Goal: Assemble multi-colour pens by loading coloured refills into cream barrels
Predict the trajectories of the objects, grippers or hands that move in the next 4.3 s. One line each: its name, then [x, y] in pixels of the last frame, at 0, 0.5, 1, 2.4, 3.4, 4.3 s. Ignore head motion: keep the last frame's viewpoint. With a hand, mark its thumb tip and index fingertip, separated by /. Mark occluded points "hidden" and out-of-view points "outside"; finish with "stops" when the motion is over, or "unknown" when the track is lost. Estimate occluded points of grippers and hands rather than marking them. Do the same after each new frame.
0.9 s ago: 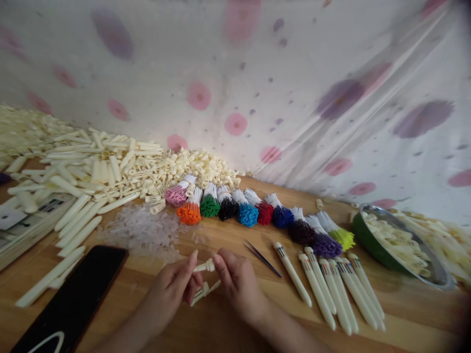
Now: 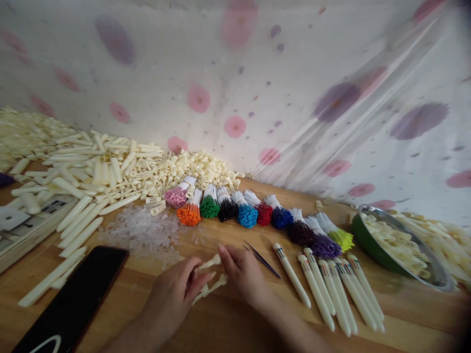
cream pen plunger: [211, 262] [219, 256] stops
cream pen plunger: hidden hidden hidden [199, 261] [208, 271] [205, 269]
slotted cream pen top: [202, 291] [194, 287] [183, 266] stops
left hand: [208, 274]/[202, 277] [198, 286]/[200, 288] [144, 205]/[144, 204] [194, 262]/[192, 256] [204, 272]/[200, 270] [207, 270]/[200, 267]
right hand: [219, 245]/[225, 269] [232, 243]/[235, 255] [197, 243]/[199, 238] [209, 260]/[211, 261] [213, 253]/[220, 275] [212, 261]/[213, 272]

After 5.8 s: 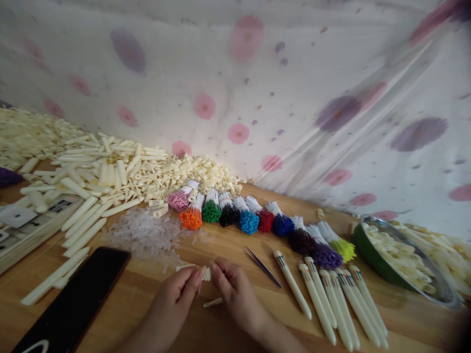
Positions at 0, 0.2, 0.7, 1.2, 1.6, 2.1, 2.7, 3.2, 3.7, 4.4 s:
cream pen plunger: [205, 274] [208, 273] [226, 283] stops
slotted cream pen top: [184, 268] [184, 268] [184, 268] [184, 268] [179, 274] [221, 279] [211, 283] [211, 291] stops
cream pen barrel: hidden hidden hidden hidden [131, 194] [196, 291] [191, 292] [185, 314] [190, 309] [196, 303]
left hand: [210, 272]/[198, 295] [205, 273]/[203, 293] [171, 234]/[171, 232] unknown
right hand: [210, 264]/[216, 285] [212, 262]/[217, 281] [229, 247]/[230, 264] [236, 239]/[239, 251] [181, 276]/[175, 265] [227, 285]/[228, 272] [216, 288]/[214, 278] [213, 282]/[219, 292] [215, 281]/[216, 285] [213, 279]/[221, 292]

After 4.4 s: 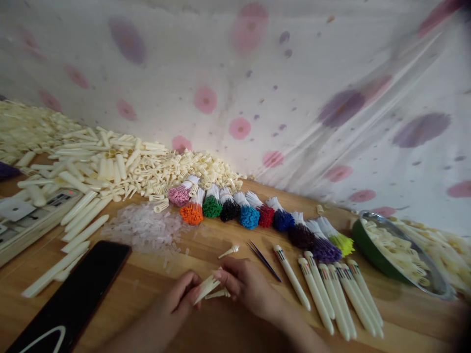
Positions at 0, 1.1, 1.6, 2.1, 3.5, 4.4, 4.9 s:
slotted cream pen top: [212, 282] [213, 280] [211, 277] [214, 288] hidden [170, 236] [161, 193]
cream pen barrel: [197, 296] [204, 287] [205, 284] [198, 305] hidden [163, 254] [169, 217]
left hand: [206, 283]/[200, 301] [214, 287]/[206, 297] [211, 276]/[207, 292] [201, 276]/[203, 303] unknown
right hand: [214, 272]/[222, 286] [217, 257]/[228, 281] [217, 256]/[221, 278] [214, 268]/[220, 289] [183, 191]/[181, 189] [173, 200]/[176, 200] [174, 203]/[175, 203]

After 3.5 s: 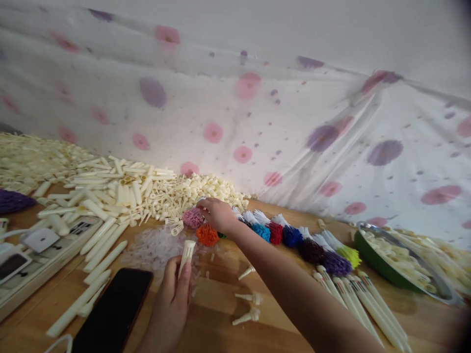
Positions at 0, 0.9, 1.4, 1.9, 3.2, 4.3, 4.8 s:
slotted cream pen top: hidden [195, 256] [179, 215] [181, 218] [212, 285] [225, 276] [230, 280]
cream pen barrel: hidden [191, 275] [187, 239] [187, 242] [201, 282] [208, 289] [209, 311]
pink pen refill: hidden hidden hidden [191, 217] hidden [236, 270] [237, 274]
right hand: [200, 211]/[197, 210] [190, 220]/[192, 221] [192, 223]/[192, 224] [191, 229]/[186, 230] unknown

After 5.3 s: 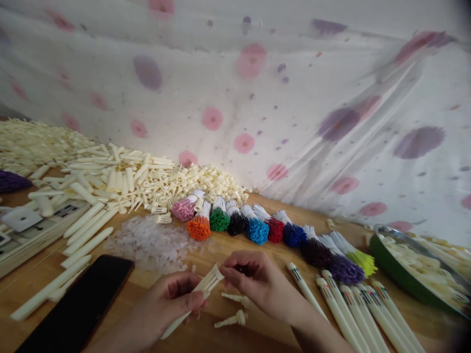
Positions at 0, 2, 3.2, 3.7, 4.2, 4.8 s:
slotted cream pen top: [212, 279] [177, 229] [186, 253] [199, 258] [220, 279] [229, 290]
cream pen barrel: [183, 314] [179, 267] [181, 273] [189, 278] [201, 289] [206, 296]
orange pen refill: hidden [204, 219] [225, 268] [227, 261] [258, 271] [257, 280]
left hand: [212, 291]/[207, 299] [188, 232]/[184, 238] [209, 266]/[199, 268] [212, 273]/[204, 267] [213, 292]/[209, 294] [216, 299]/[218, 299]
right hand: [221, 271]/[220, 283] [197, 228]/[200, 225] [243, 260]/[229, 272] [255, 254]/[250, 256] [291, 260]/[288, 262] [283, 269]/[281, 269]

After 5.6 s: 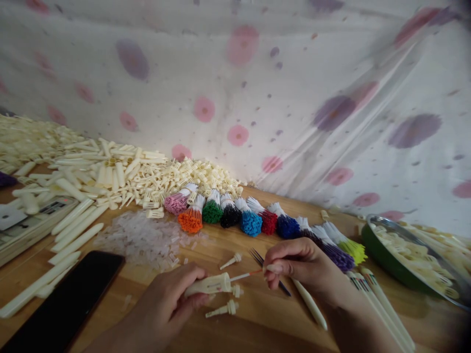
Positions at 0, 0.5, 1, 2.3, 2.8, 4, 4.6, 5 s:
slotted cream pen top: [220, 283] [222, 285] [214, 279] [216, 274] [217, 278] [219, 282] [207, 278] [206, 288]
cream pen barrel: [197, 288] [197, 289] [195, 284] [197, 282] [196, 286] [194, 288] [189, 276] [192, 287]
orange pen refill: [244, 276] [236, 283] [215, 280] [215, 278] [215, 280] [214, 284] [201, 277] [208, 289]
dark metal tweezers: [272, 274] [272, 274] [272, 274] [272, 274] [272, 274] hidden [261, 240] [242, 288]
left hand: [206, 292]/[209, 289] [208, 293]/[211, 289] [207, 286]/[210, 286] [207, 284]/[213, 283] [207, 287]/[214, 286] [209, 289]/[210, 289] [191, 278]/[204, 269] [194, 290]/[207, 281]
right hand: [268, 265]/[269, 270] [258, 275]/[257, 273] [223, 274]/[225, 281] [225, 266]/[221, 284] [223, 293]/[212, 291] [241, 282]/[233, 267] [263, 246]/[259, 248] [254, 302]/[237, 277]

